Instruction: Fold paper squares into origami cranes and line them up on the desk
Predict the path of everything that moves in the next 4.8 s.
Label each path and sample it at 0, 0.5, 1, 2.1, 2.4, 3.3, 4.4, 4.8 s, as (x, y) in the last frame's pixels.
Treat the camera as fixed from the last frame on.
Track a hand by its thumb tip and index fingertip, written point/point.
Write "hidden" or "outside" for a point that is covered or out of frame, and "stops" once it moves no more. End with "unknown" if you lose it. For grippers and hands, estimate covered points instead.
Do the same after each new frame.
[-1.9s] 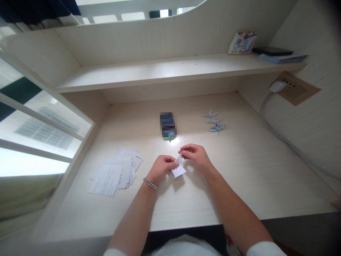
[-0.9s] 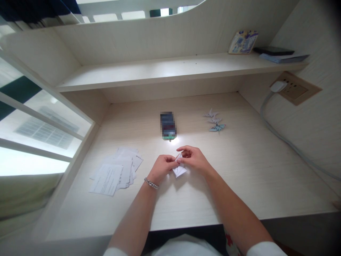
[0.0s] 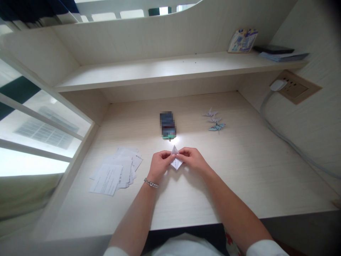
left hand: (177, 156)/(176, 156) (178, 157)/(177, 151) (176, 156)/(176, 152) (179, 157)/(178, 158) (180, 158)/(178, 160) (182, 163)/(180, 164) (180, 159)/(179, 159) (179, 160)/(178, 160)
right hand: (177, 156)/(176, 156) (178, 154)/(178, 153) (178, 153)/(178, 153) (179, 154)/(180, 152) (178, 155)/(181, 148) (184, 145)/(181, 145) (181, 150)/(181, 152) (183, 147)/(181, 154)

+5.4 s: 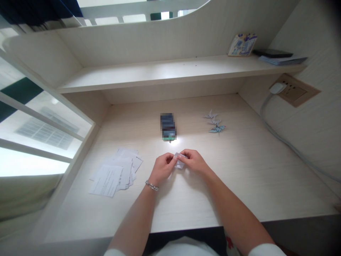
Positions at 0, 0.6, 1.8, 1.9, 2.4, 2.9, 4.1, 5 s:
white partly folded origami paper: (178, 161) (178, 162) (177, 155) (177, 154) (177, 155) (175, 153) (176, 155) (176, 159)
left hand: (178, 158)/(178, 161) (176, 160)/(177, 162) (174, 162)/(174, 166) (173, 162)/(173, 164) (174, 158)/(173, 158) (175, 156)/(172, 152) (173, 155)/(173, 151) (177, 159)/(175, 148)
right hand: (178, 157)/(178, 159) (180, 160)/(180, 162) (181, 157)/(185, 163) (182, 156)/(186, 162) (181, 156)/(179, 153) (180, 156)/(175, 154) (181, 156)/(176, 153) (181, 153)/(178, 151)

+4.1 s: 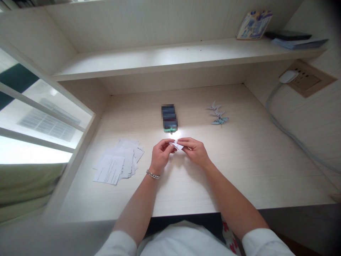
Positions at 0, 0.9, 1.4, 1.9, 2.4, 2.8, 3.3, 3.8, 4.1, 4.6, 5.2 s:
white partly folded origami paper: (177, 146) (177, 150) (175, 152) (174, 148) (174, 147) (174, 148) stops
left hand: (174, 145)/(174, 142) (179, 150)/(176, 139) (179, 151)/(178, 146) (178, 146)/(178, 147) (175, 145)/(176, 143) (175, 148)/(175, 142) (177, 148)/(176, 142) stops

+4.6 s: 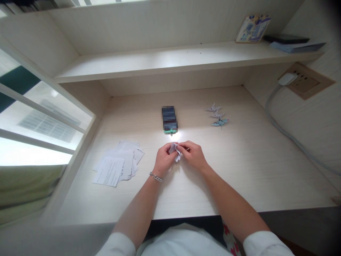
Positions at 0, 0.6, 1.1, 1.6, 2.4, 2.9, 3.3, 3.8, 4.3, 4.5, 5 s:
white partly folded origami paper: (176, 151) (176, 151) (170, 146) (169, 145) (169, 145) (165, 144) (170, 147) (174, 150) (175, 151) stops
left hand: (179, 151)/(179, 144) (179, 149)/(178, 144) (172, 144)/(167, 141) (170, 142)/(164, 140) (169, 142)/(163, 140) (165, 142)/(160, 139) (172, 144)/(167, 140) (176, 148)/(175, 143) (175, 151)/(177, 144) (175, 152)/(179, 146) (177, 153)/(179, 153)
right hand: (180, 147)/(176, 146) (180, 147)/(177, 145) (176, 153)/(175, 151) (177, 149)/(176, 150) (176, 147)/(176, 148) (176, 145)/(175, 147) (172, 150)/(173, 155) (178, 148)/(175, 146) (177, 150)/(175, 146) stops

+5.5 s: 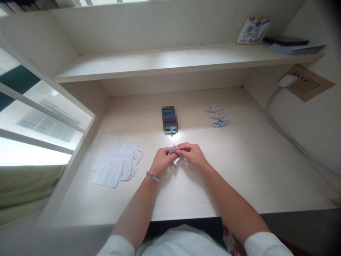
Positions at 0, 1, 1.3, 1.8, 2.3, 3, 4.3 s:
white partly folded origami paper: (175, 154) (177, 158) (178, 158) (174, 152) (173, 150) (174, 151) (178, 148)
left hand: (179, 154)/(178, 158) (179, 160)/(178, 163) (180, 160)/(179, 163) (177, 153)/(178, 152) (176, 149)/(176, 148) (176, 149)/(177, 148) (175, 147)/(177, 145)

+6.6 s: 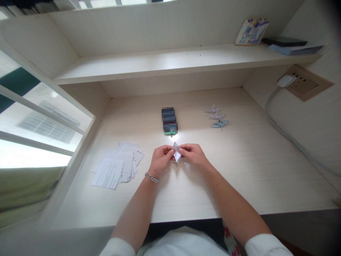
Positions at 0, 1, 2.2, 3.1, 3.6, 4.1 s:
white partly folded origami paper: (176, 152) (179, 158) (181, 163) (181, 163) (181, 161) (178, 151)
left hand: (177, 150)/(177, 151) (182, 155)/(180, 157) (183, 159)/(180, 162) (184, 160)/(182, 163) (183, 157)/(182, 159) (178, 151)/(179, 148)

